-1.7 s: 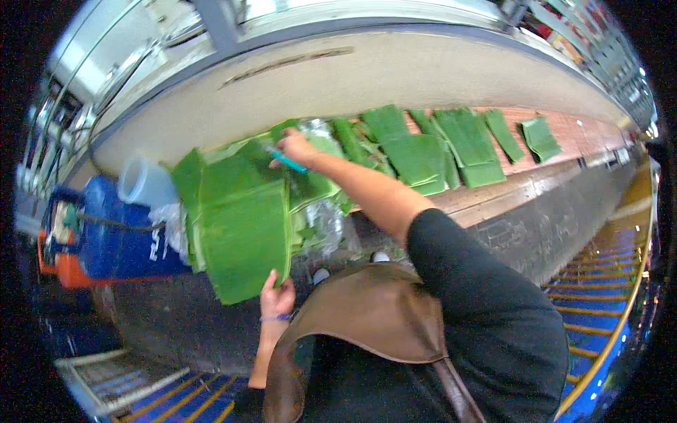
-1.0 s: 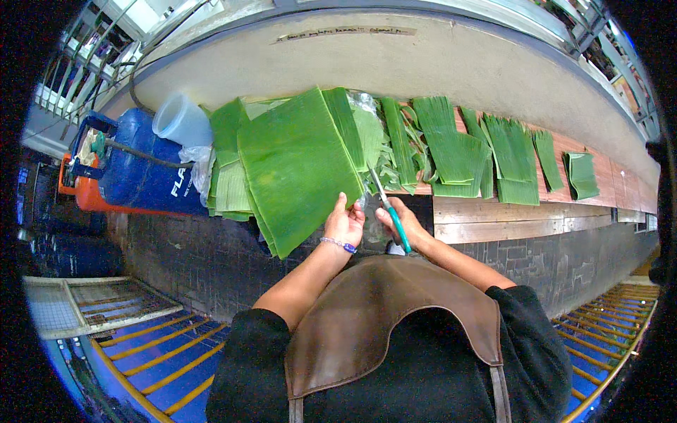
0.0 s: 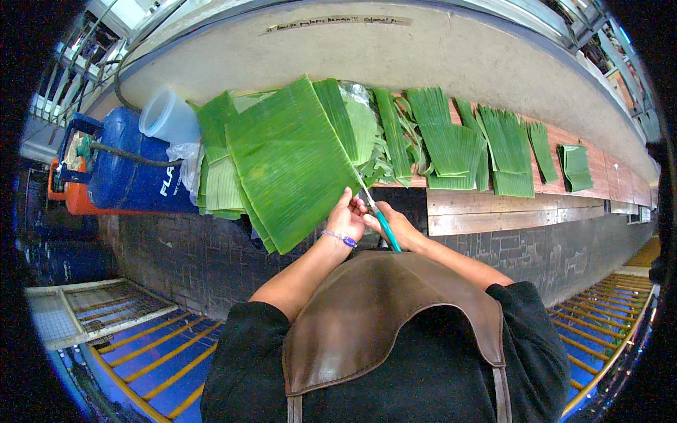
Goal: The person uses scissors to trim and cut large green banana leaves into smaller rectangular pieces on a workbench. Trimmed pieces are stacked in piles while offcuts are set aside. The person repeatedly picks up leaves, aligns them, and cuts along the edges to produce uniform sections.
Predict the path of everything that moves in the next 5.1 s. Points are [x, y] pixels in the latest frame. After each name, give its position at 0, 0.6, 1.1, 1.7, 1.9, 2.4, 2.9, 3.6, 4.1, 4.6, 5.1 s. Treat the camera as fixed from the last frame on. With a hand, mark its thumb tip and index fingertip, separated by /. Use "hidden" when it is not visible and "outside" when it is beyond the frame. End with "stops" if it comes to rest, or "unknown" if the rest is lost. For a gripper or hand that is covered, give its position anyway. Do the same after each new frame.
teal-handled scissors: [376, 209] [374, 214] [377, 214] [378, 215] [376, 215] [377, 214] [375, 210] [367, 194] [360, 184] [352, 177] [347, 169]
left hand: [347, 187]/[352, 197] [344, 190]/[350, 202] [344, 190]/[350, 201] [345, 191]/[350, 199] [345, 190]/[350, 199] [347, 189]/[351, 198] [344, 190]/[349, 198] [347, 195]/[350, 203] [344, 197]/[346, 204] [341, 197]/[342, 205] [338, 200]/[345, 205]
right hand: [363, 218]/[373, 211] [360, 218]/[370, 215] [363, 219]/[372, 216] [365, 221]/[372, 215] [364, 222]/[371, 216] [364, 220]/[373, 217] [360, 217]/[372, 217] [350, 197]/[358, 209] [344, 184]/[356, 203] [336, 174]/[346, 190] [331, 166]/[341, 178]

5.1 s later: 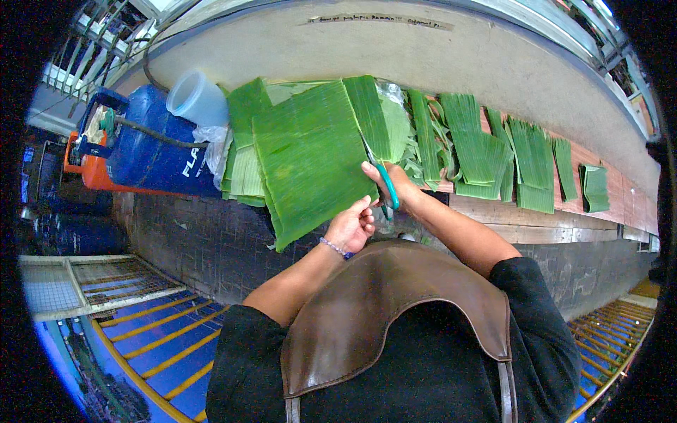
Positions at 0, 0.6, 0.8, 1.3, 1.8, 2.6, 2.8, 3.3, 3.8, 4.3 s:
teal-handled scissors: [378, 167] [372, 157] [374, 149] [379, 143] [379, 137] [383, 128] [384, 123] [398, 124] [422, 122] [426, 124]
large green banana leaf sheets: [312, 162] [314, 161] [315, 161] [318, 164] [317, 164] [321, 168] [321, 168] [320, 165] [266, 151] [307, 117]
left hand: [367, 197]/[374, 202] [363, 202]/[371, 209] [362, 204]/[370, 212] [358, 207]/[366, 216] [354, 213]/[363, 221] [354, 219]/[361, 229] [353, 222]/[359, 232] [339, 224]/[344, 229] [214, 177]/[216, 166] [385, 129]/[374, 124]
right hand: [363, 162]/[371, 175] [359, 150]/[364, 167] [359, 138]/[359, 158] [365, 131]/[357, 151] [365, 124]/[361, 141] [370, 118]/[371, 134] [372, 114]/[376, 126] [386, 112]/[389, 126] [418, 132]/[431, 115] [410, 94]/[381, 110]

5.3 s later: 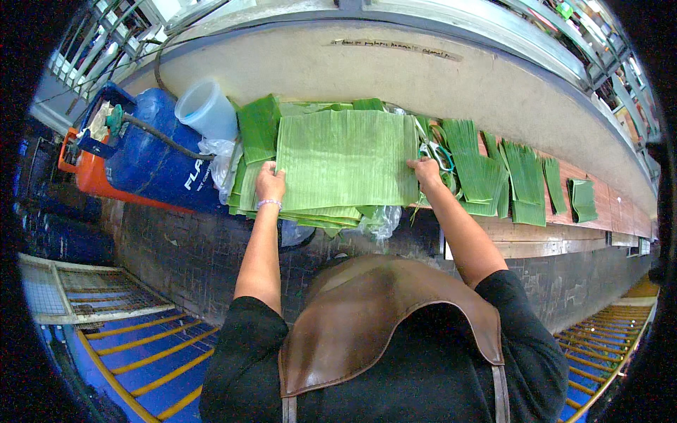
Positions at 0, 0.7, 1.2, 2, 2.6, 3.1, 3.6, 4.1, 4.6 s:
large green banana leaf sheets: [347, 160] [349, 165] [349, 168] [369, 174] [343, 179] [339, 177] [344, 179] [359, 182] [361, 179]
left hand: [283, 171]/[275, 166] [283, 169]/[275, 163] [290, 174]/[282, 178] [306, 180]/[307, 172] [322, 191]/[319, 183] [317, 192]/[320, 193] [322, 191]/[323, 180] [338, 194]/[337, 188] [361, 188]/[356, 186]
right hand: [407, 163]/[410, 165] [410, 176]/[414, 173] [412, 174]/[415, 173] [428, 152]/[427, 147] [326, 183]/[327, 172] [314, 205]/[322, 200] [370, 170]/[371, 171] [381, 183]/[386, 171] [360, 184]/[372, 179]

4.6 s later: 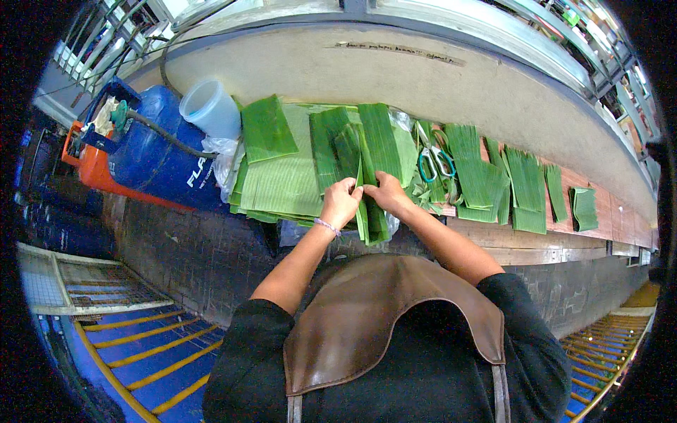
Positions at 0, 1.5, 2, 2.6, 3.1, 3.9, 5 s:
teal-handled scissors: [432, 154] [428, 151] [438, 141] [450, 118] [453, 161] [449, 177] [445, 193]
large green banana leaf sheets: [362, 182] [340, 183] [313, 171] [343, 174] [350, 172] [369, 186] [376, 202]
left hand: [361, 190]/[357, 189] [338, 179]/[324, 152] [311, 165]/[299, 143] [339, 171]/[338, 143] [345, 175]/[344, 143] [362, 197]/[369, 161] [369, 213]/[380, 176]
right hand: [361, 186]/[373, 182] [427, 165]/[434, 147] [439, 150]/[443, 137] [443, 135]/[441, 103] [452, 181]/[435, 159] [445, 199]/[434, 175] [434, 210]/[433, 193]

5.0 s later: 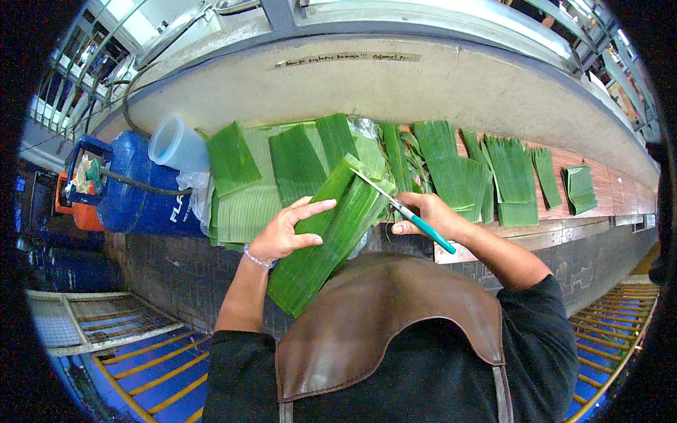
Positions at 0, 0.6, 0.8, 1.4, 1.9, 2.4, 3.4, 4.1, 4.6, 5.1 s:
teal-handled scissors: [405, 211] [404, 211] [405, 210] [405, 207] [401, 197] [397, 187] [340, 154] [372, 221] [367, 215] [369, 212]
large green banana leaf sheets: [330, 233] [321, 222] [320, 221] [319, 218] [332, 228] [329, 181] [297, 164] [283, 142] [299, 125] [305, 119]
left hand: [323, 245]/[332, 204] [315, 237]/[324, 197] [313, 235]/[322, 195] [312, 230]/[322, 190] [330, 237]/[345, 198] [320, 194]/[314, 152] [295, 178]/[294, 154] [281, 155]/[274, 127] [311, 152]/[300, 115] [319, 149]/[309, 110]
right hand: [394, 232]/[397, 209] [393, 232]/[396, 210] [392, 231]/[397, 213] [394, 228]/[395, 205] [386, 215]/[387, 197] [391, 174]/[379, 184] [329, 183]/[317, 153] [371, 256]/[359, 223] [358, 246]/[354, 213] [360, 242]/[355, 207]

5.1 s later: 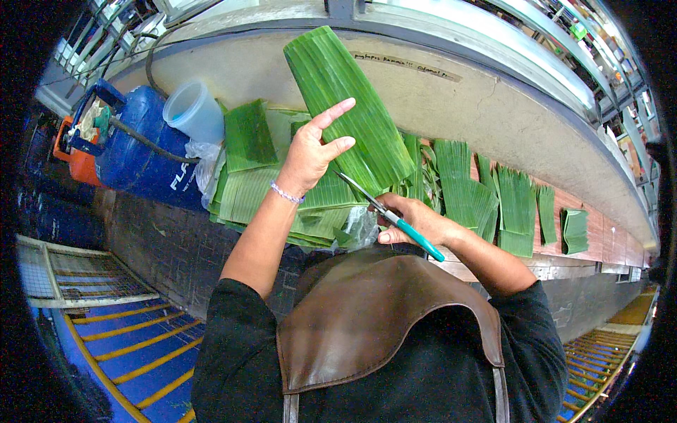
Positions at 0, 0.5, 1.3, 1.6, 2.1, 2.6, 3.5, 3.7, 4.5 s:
teal-handled scissors: [389, 216] [388, 211] [388, 207] [385, 200] [384, 199] [383, 202] [408, 211] [415, 209] [405, 209]
large green banana leaf sheets: [348, 111] [348, 106] [334, 91] [331, 93] [328, 98] [329, 97] [343, 101] [344, 102] [340, 116]
left hand: [356, 144]/[353, 104] [357, 137]/[353, 98] [343, 117]/[331, 79] [345, 121]/[328, 82] [343, 126]/[324, 87] [339, 129]/[324, 89] [340, 132]/[331, 88] [340, 130]/[333, 87] [344, 146]/[339, 100]
right hand: [378, 243]/[374, 209] [373, 232]/[380, 209] [372, 228]/[375, 191] [367, 214]/[370, 187] [364, 212]/[368, 190] [361, 215]/[371, 200] [397, 237]/[392, 196] [404, 235]/[396, 194] [396, 238]/[388, 200]

